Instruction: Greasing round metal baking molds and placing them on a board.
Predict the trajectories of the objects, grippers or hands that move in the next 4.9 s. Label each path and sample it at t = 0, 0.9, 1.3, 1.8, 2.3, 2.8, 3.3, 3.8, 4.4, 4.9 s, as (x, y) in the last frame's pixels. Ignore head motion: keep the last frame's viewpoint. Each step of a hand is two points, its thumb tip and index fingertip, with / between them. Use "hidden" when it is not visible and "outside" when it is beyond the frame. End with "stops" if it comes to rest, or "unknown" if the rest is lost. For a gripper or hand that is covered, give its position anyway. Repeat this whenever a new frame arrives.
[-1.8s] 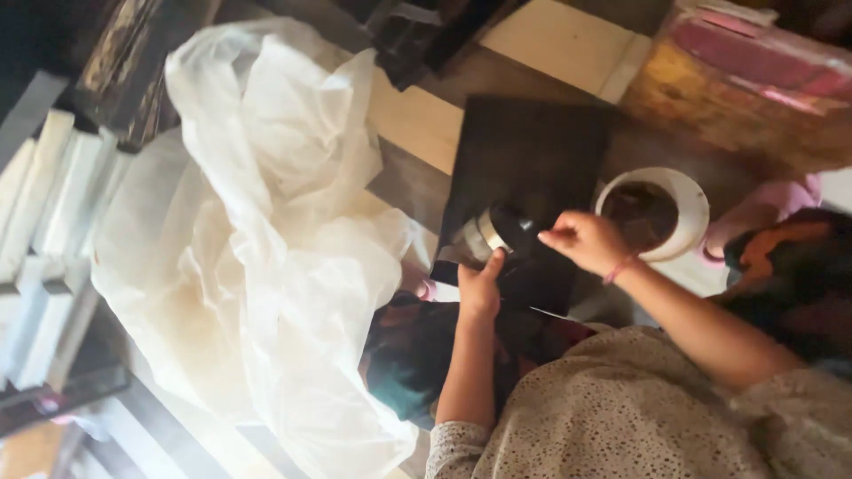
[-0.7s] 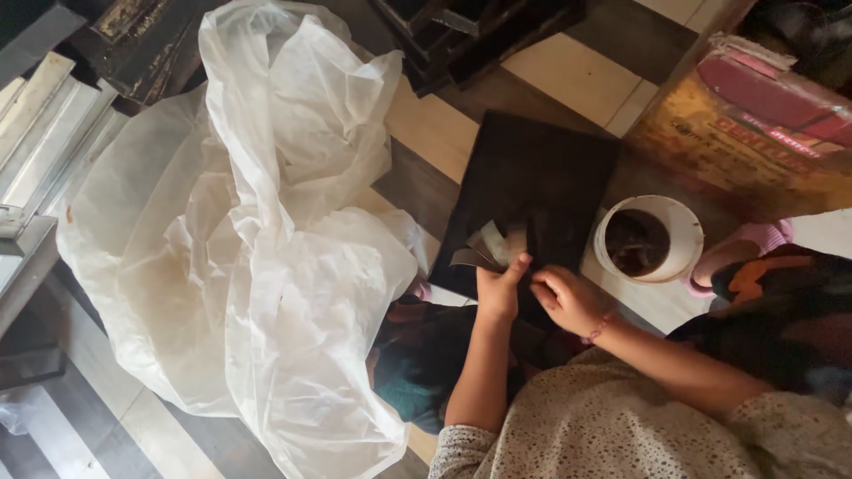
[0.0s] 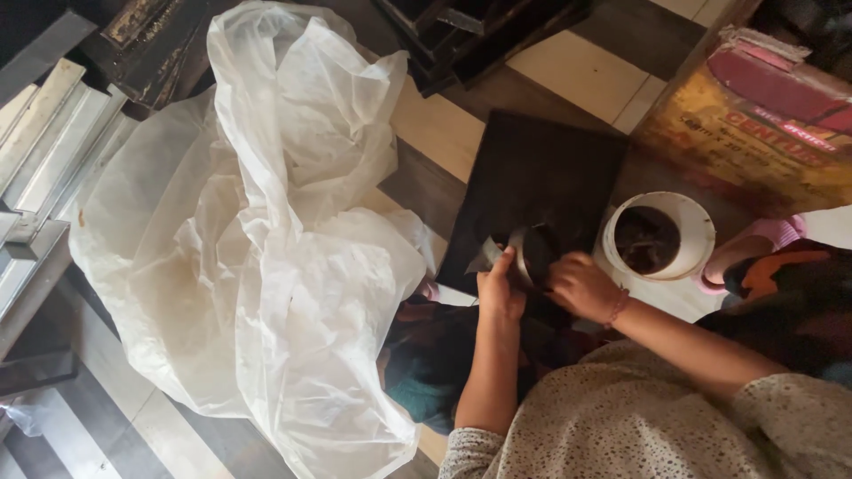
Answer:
round metal ring mold: (535, 255) (520, 240) (525, 250) (526, 261) (524, 265) (526, 271) (522, 264) (518, 259) (528, 267) (564, 231)
small bunch of metal ring molds: (491, 253) (483, 241) (485, 241) (489, 244) (483, 242) (487, 240) (481, 248) (480, 246) (494, 255) (499, 275)
left hand: (509, 249)/(502, 243) (505, 244)/(501, 240) (509, 247)/(507, 238) (517, 251)/(514, 250) (516, 254)/(515, 253) (521, 252)/(520, 253) (510, 251)/(511, 247) (503, 244)/(503, 245) (511, 253)/(515, 248) (499, 274)/(500, 271)
right hand: (545, 295)/(552, 288) (525, 272)/(531, 261) (525, 280)/(536, 275) (525, 294)/(532, 296) (528, 304)/(532, 302) (534, 299)/(538, 297) (538, 300)/(527, 288) (542, 294)/(533, 281) (550, 295)/(547, 282) (563, 251)/(561, 236)

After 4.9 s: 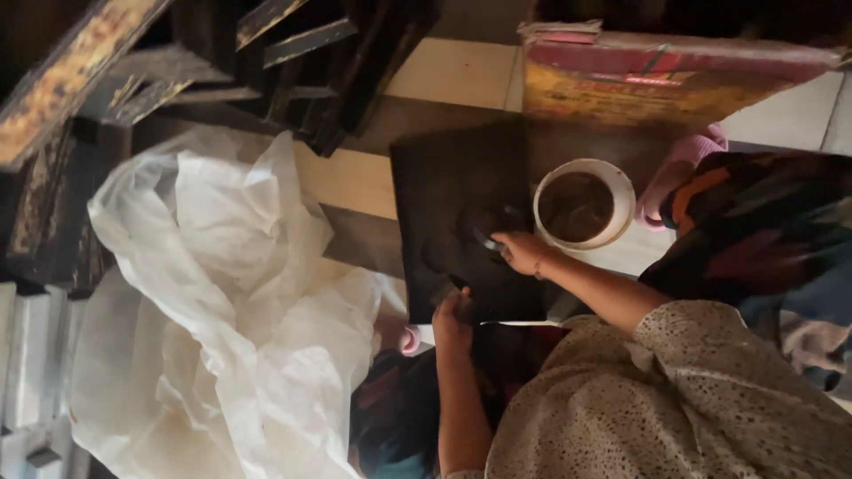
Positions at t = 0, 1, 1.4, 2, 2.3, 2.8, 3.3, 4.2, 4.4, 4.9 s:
round metal ring mold: (498, 229) (506, 205) stops
small bunch of metal ring molds: (455, 295) (458, 306) (473, 278) (457, 274) (453, 289) (446, 295) (456, 297) (451, 292) (455, 305) (473, 289)
left hand: (454, 294)/(455, 291) (467, 323)/(468, 308) (477, 289)/(474, 280) (475, 278)/(471, 268) (460, 283)/(459, 270) (438, 297)/(440, 283) (442, 296)/(447, 295) (461, 292)/(470, 292) (457, 290)/(464, 288) (459, 279)/(469, 280)
right hand: (501, 251)/(494, 236) (563, 197)/(565, 200) (570, 198)/(579, 197) (482, 280)/(489, 277) (493, 309)/(496, 303) (485, 313)/(486, 303) (489, 331)/(497, 322) (487, 320)/(494, 315) (493, 331)/(494, 326) (504, 317)/(501, 311)

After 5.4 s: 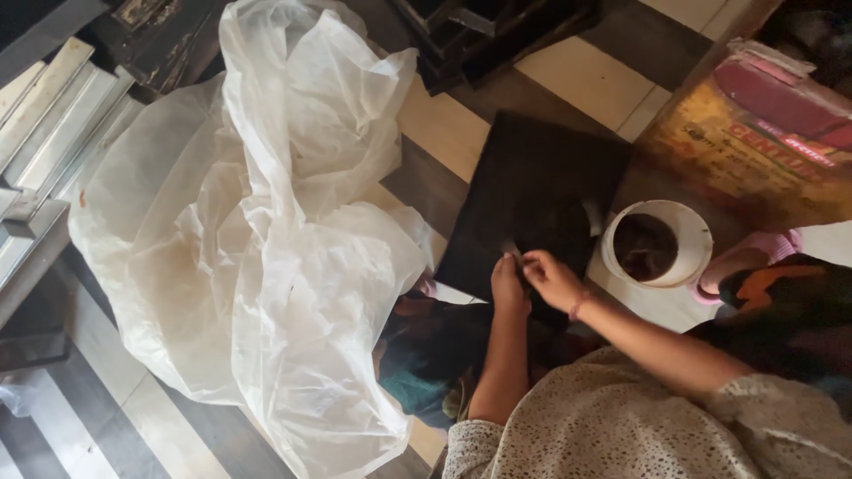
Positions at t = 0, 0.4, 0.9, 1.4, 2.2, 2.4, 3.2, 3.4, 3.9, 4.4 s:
small bunch of metal ring molds: (514, 257) (533, 255) (531, 271) (534, 256) (541, 273) (536, 269) (538, 284) (538, 284) (538, 284) hidden
left hand: (507, 254)/(520, 256) (520, 251)/(534, 253) (521, 252)/(534, 261) (522, 257)/(536, 261) (542, 252)/(540, 260) (534, 258)/(531, 255) (492, 286)/(496, 286) (486, 297)/(489, 297) (495, 296)/(499, 297) (527, 238)/(557, 224)
right hand: (527, 271)/(527, 257) (536, 289)/(538, 285) (539, 299)/(540, 292) (548, 290)/(538, 281) (584, 286)/(590, 286) (593, 271)/(602, 275) (634, 251)/(636, 240) (631, 255)/(635, 233) (635, 258)/(633, 252) (568, 279)/(562, 265)

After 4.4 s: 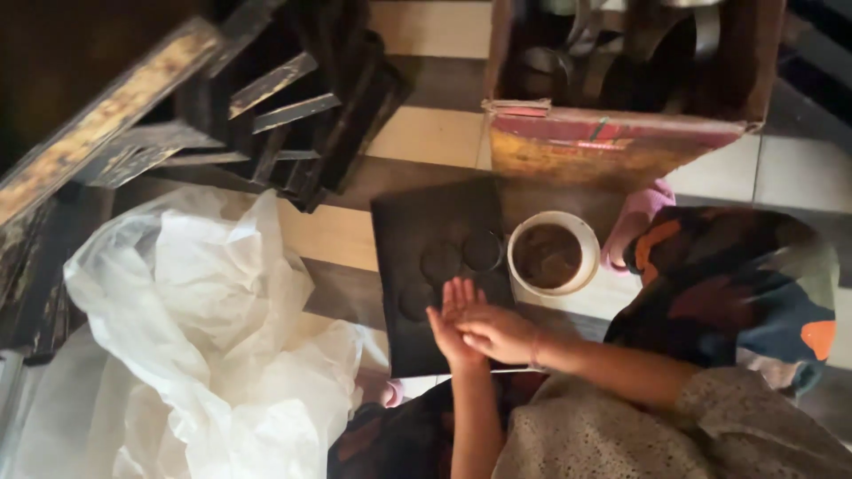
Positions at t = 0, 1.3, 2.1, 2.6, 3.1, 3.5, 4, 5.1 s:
left hand: (428, 310)/(450, 283) (433, 317)/(447, 297) (430, 341)/(455, 324) (454, 283)/(477, 257) (419, 323)/(427, 279) (428, 315)/(435, 276) (445, 296)/(456, 263) (395, 348)/(408, 327)
right hand: (468, 340)/(458, 328) (532, 263)/(528, 261) (548, 270)/(549, 270) (497, 344)/(485, 324) (453, 381)/(429, 333) (456, 361)/(432, 318) (468, 333)/(455, 290) (550, 89)/(580, 109)

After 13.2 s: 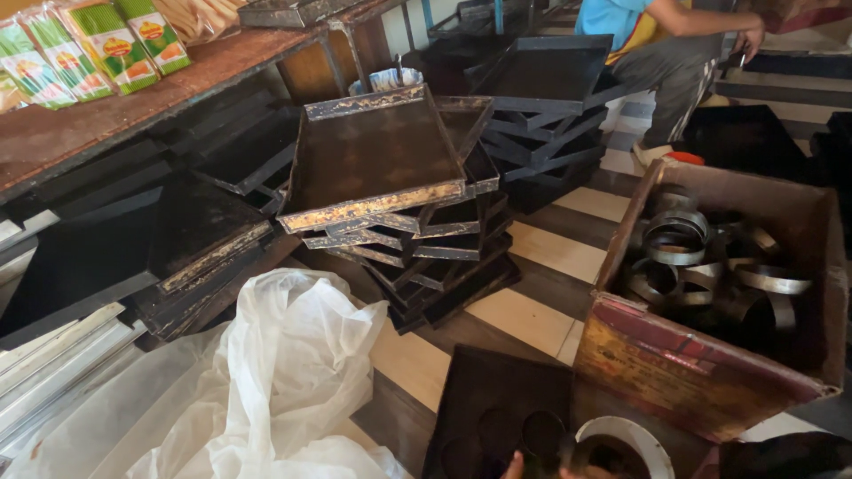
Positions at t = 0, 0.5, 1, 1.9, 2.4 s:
large bunch of metal ring molds: hidden (528, 444) (538, 443) (530, 424) (542, 448)

